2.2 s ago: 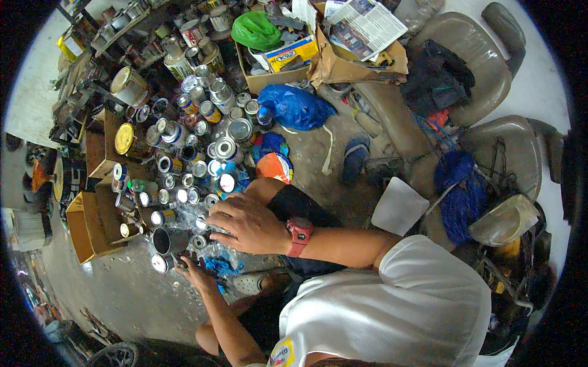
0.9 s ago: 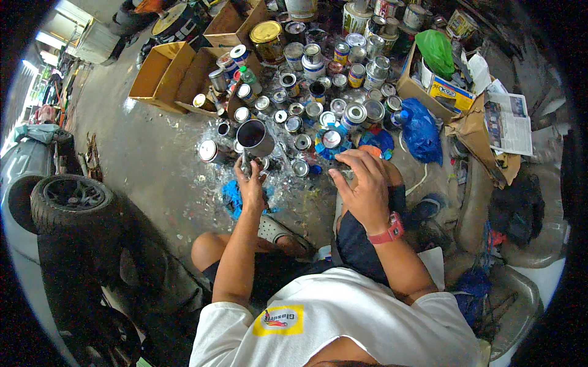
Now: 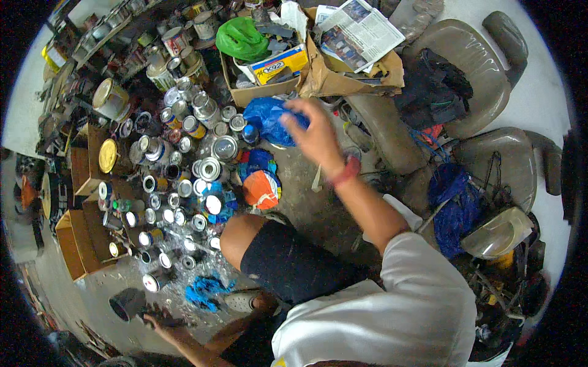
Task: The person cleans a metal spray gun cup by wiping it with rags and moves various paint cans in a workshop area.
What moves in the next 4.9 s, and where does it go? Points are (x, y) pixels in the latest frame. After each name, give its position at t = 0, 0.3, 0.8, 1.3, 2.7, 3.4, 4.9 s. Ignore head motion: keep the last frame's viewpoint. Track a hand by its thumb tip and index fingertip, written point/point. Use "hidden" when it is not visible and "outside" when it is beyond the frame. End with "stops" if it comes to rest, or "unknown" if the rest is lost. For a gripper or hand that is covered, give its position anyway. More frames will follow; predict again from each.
metal spray gun with cup: (136, 309) (123, 332) hidden hidden hidden hidden (134, 336)
round orange and blue rag with yellow patch: (262, 190) (262, 190) (262, 190) (262, 190) (262, 190) (262, 190) (288, 174)
strip of masking tape: (269, 193) (269, 193) (269, 193) (269, 193) (269, 193) (269, 193) (288, 184)
folded newspaper: (360, 34) (360, 34) (360, 34) (370, 34) (359, 24) (368, 25) (358, 40)
black sandpaper sheet and white papers: hidden hidden (330, 54) (342, 51) (343, 44) (345, 31) hidden
left hand: (147, 317)/(148, 307) (138, 330)/(134, 326) (169, 324)/(152, 321) (159, 334)/(145, 330) (156, 331)/(149, 320) (147, 334)/(147, 326) (142, 345)/(142, 334)
right hand: (285, 119)/(291, 107) (347, 66)/(355, 69) (341, 95)/(336, 84) (346, 78)/(350, 51) (354, 68)/(349, 59) (355, 42)/(356, 37) (294, 170)/(300, 160)

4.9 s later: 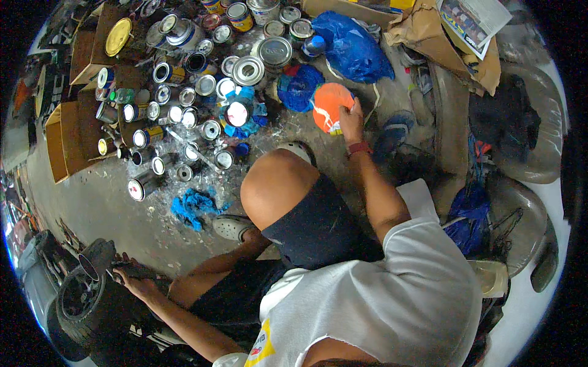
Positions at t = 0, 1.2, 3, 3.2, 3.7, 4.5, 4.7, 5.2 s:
round orange and blue rag with yellow patch: (333, 108) (315, 144) stops
stained round orange and blue rag: (300, 87) (312, 113) (308, 120) (315, 113) (313, 126) (320, 123) (319, 116) (306, 86)
strip of masking tape: (323, 117) (305, 141) stops
right hand: (337, 105)/(347, 98) (322, 118)/(318, 108) (319, 120)/(329, 118) (315, 136)/(316, 127) (319, 119)/(321, 104) (327, 108)/(327, 108) (335, 100)/(336, 97) (328, 100)/(329, 93)

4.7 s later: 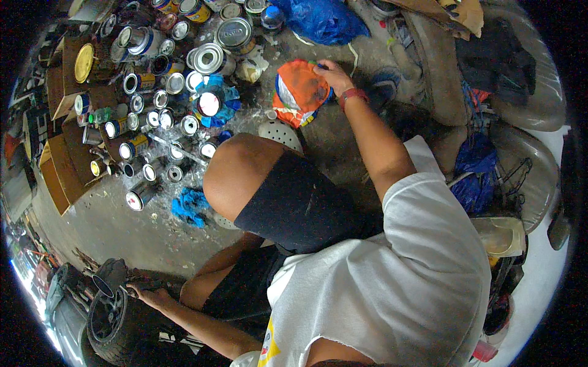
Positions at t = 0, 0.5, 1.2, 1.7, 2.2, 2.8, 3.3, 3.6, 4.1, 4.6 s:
metal spray gun with cup: (118, 281) (113, 274) (128, 260) (199, 200) (217, 171) (201, 187) (201, 187) (201, 187) (201, 187) (213, 183)
round orange and blue rag with yellow patch: (293, 117) (293, 117) (303, 69) (320, 104) (340, 73) (115, 181) (178, 148) (248, 18) outside (208, 36)
stained round orange and blue rag: (302, 86) (283, 58) (266, 64) stops
strip of masking tape: (288, 113) (288, 113) hidden hidden hidden (131, 126) (175, 136) (229, 99) (295, 103) hidden
left hand: (126, 279)/(126, 270) (125, 276)/(125, 266) (141, 270)/(144, 256) (207, 202)/(206, 210) (224, 183)/(213, 192) (189, 188)/(167, 195) (163, 187)/(154, 181) (222, 151)/(218, 149) (307, 120)/(297, 106) (236, 187)/(232, 198)
right hand: (316, 67)/(317, 64) (308, 68)/(309, 61) (323, 93)/(317, 91) (339, 101)/(342, 92) (371, 88)/(382, 82) (167, 105)/(165, 68) (201, 72)/(207, 46) outside outside outside

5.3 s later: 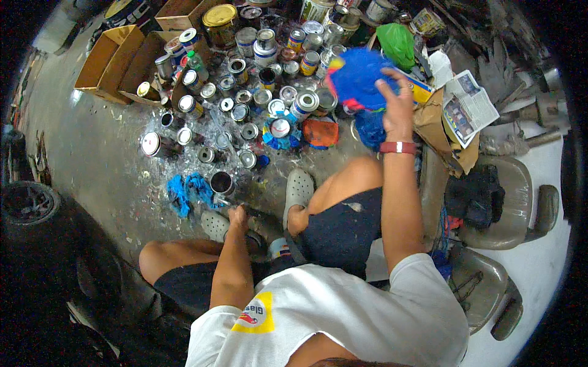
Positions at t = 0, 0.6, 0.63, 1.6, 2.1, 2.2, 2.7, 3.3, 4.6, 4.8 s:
metal spray gun with cup: (223, 189) (186, 176) (179, 177) (167, 127) (179, 139) (178, 136) (167, 119) (164, 181) (164, 193) (169, 191)
round orange and blue rag with yellow patch: (359, 80) (399, 147) (398, 148) (298, 177) (302, 165) (302, 165) (321, 121) (215, 157) stops
left hand: (242, 202)/(240, 204) (198, 196)/(197, 191) (193, 195)/(192, 189) (178, 155)/(179, 146) (181, 175)/(168, 164) (182, 173)/(170, 162) (177, 135)/(188, 139) (162, 182)/(172, 183) (165, 188)/(159, 178) (167, 187)/(160, 177)
right hand: (379, 85)/(384, 73) (403, 145)/(407, 142) (402, 146)/(405, 144) (303, 176)/(308, 165) (272, 168)/(268, 164) (274, 169)/(272, 162) (329, 112)/(322, 106) (230, 131)/(206, 142) (227, 127)/(210, 148) (230, 123)/(208, 140)

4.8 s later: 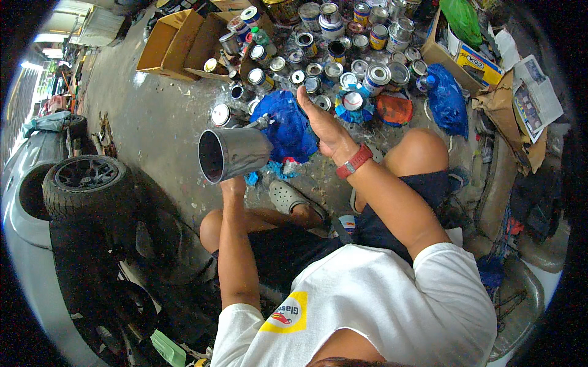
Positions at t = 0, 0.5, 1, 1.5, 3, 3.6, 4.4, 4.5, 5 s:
metal spray gun with cup: (234, 157) (244, 155) (232, 143) (229, 132) (241, 123) (253, 115) (260, 111) (262, 114) (278, 121)
round orange and blue rag with yellow patch: (287, 128) (288, 146) (288, 122) (288, 110) (289, 138) (269, 124) (274, 106) (277, 108) (308, 94)
left hand: (234, 154)/(227, 145) (245, 151)/(237, 139) (232, 145)/(241, 143) (228, 141)/(243, 136) (245, 136)/(213, 130) (258, 132)/(260, 143) (267, 129)/(276, 141) (266, 132)/(276, 145) (274, 137)/(262, 140)
right hand: (297, 91)/(276, 108) (284, 112)/(272, 120) (293, 100)/(288, 105) (305, 86)/(297, 89) (302, 101)/(277, 109) (279, 103)/(274, 87) (269, 82)/(270, 71) (270, 89)/(274, 74) (315, 69)/(295, 79)

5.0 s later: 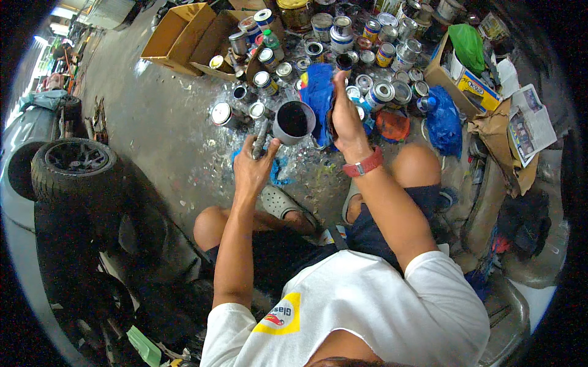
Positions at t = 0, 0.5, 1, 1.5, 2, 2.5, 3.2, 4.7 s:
metal spray gun with cup: (285, 126) (287, 151) (272, 132) (275, 124) (286, 131) (275, 126) (268, 127) (258, 126)
round orange and blue rag with yellow patch: (319, 103) (311, 154) (326, 139) (309, 132) (313, 142) (305, 143) hidden (306, 139)
left hand: (280, 141)/(266, 144) (284, 162)/(262, 149) (258, 150)/(241, 136) (263, 145)/(243, 127) (267, 150)/(252, 129) (268, 139)/(245, 127) (266, 138)/(237, 127) (253, 136)/(240, 138)
right hand: (331, 80)/(309, 87) (316, 139)/(306, 132) (320, 131)/(318, 120) (317, 137)/(311, 128) (313, 152)/(312, 147) (295, 136)/(283, 130) (318, 154)/(308, 148) (335, 142)/(320, 131)

